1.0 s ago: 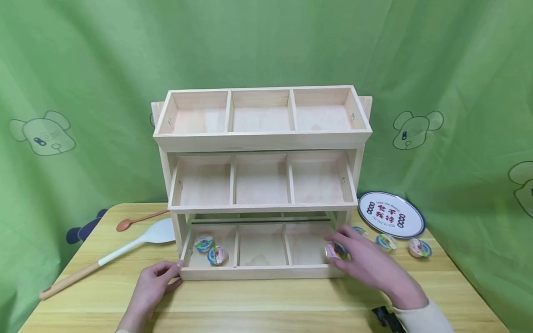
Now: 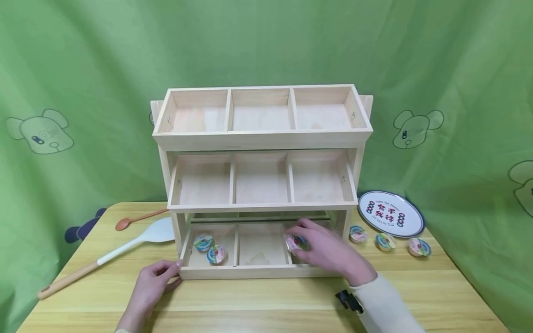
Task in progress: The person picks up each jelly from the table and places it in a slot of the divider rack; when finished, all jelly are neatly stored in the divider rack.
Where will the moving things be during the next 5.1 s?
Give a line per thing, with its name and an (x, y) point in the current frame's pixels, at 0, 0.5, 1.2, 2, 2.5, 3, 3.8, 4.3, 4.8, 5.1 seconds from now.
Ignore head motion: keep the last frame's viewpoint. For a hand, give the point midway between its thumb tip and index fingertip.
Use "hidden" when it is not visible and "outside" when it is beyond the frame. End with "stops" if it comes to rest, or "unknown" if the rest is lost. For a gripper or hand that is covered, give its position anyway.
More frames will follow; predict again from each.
small pink jelly cup: (297, 243) (281, 242) (261, 242) (248, 239) stops
right hand: (302, 241) (286, 241) (267, 241) (258, 242) (260, 242) (259, 241) (267, 236) (282, 239) (299, 241) (312, 242)

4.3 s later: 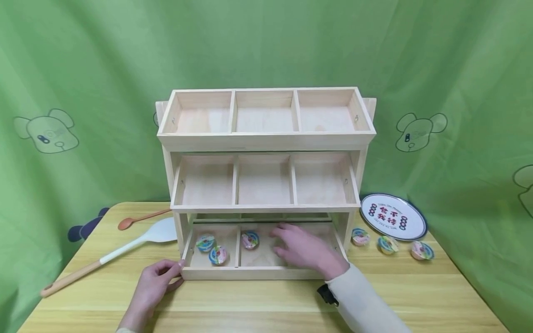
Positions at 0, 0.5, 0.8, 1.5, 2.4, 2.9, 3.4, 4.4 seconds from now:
small pink jelly cup: (360, 237) (360, 237) (360, 237) (360, 237) (360, 237) (359, 236) (361, 239) (368, 250)
right hand: (284, 240) (301, 243) (314, 243) (353, 246) (369, 240) (366, 235) (368, 239) (372, 248)

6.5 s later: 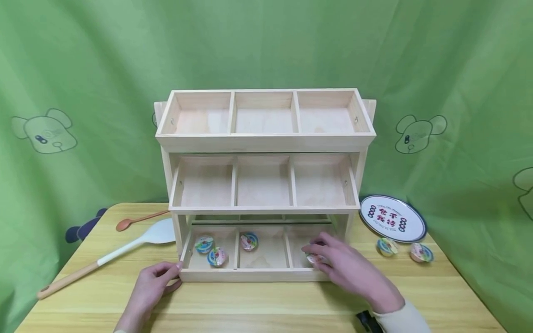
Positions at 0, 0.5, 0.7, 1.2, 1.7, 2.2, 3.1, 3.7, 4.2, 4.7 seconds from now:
small pink jelly cup: (315, 258) (297, 256) (291, 254) (276, 253) (270, 254) stops
right hand: (320, 254) (302, 251) (297, 249) (283, 249) (278, 251) (276, 251) (282, 247) (300, 247) (310, 246) (329, 246)

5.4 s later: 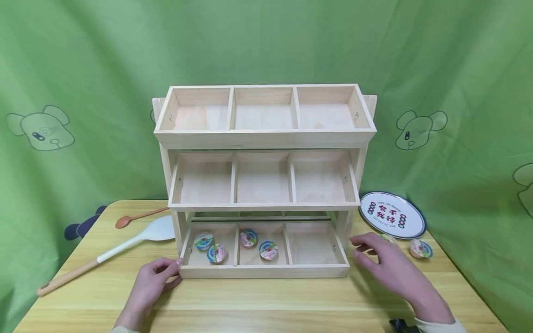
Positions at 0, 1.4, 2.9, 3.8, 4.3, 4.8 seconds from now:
small yellow jelly cup: (387, 240) (385, 243) (385, 249) (355, 253) (331, 249) (314, 243)
right hand: (363, 244) (389, 240) (387, 246) (359, 252) (334, 249) (319, 243)

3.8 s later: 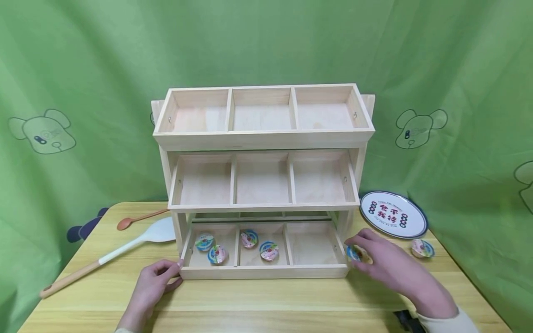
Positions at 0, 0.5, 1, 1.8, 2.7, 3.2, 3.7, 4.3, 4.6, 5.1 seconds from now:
small yellow jelly cup: (355, 253) (331, 249) (314, 243) (300, 241) stops
right hand: (359, 252) (335, 249) (319, 243) (307, 240) (303, 240) (307, 238) (320, 239) (349, 244) (367, 245) (394, 243)

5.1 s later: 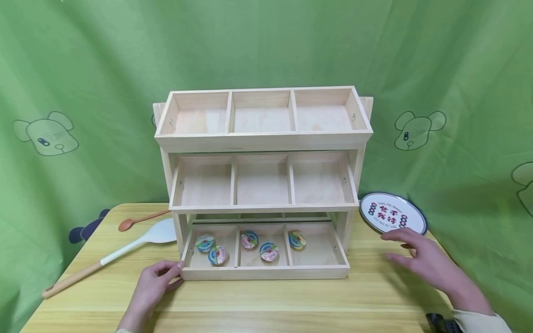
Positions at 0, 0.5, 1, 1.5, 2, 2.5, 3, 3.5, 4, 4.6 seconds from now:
small pink jelly cup: (422, 249) (422, 249) (422, 249) (424, 251) (421, 251) (412, 250) (400, 252) (385, 255) (355, 254) (334, 253)
right hand: (393, 244) (414, 244) (421, 247) (422, 245) (422, 247) (413, 248) (401, 250) (384, 250) (359, 250) (336, 252)

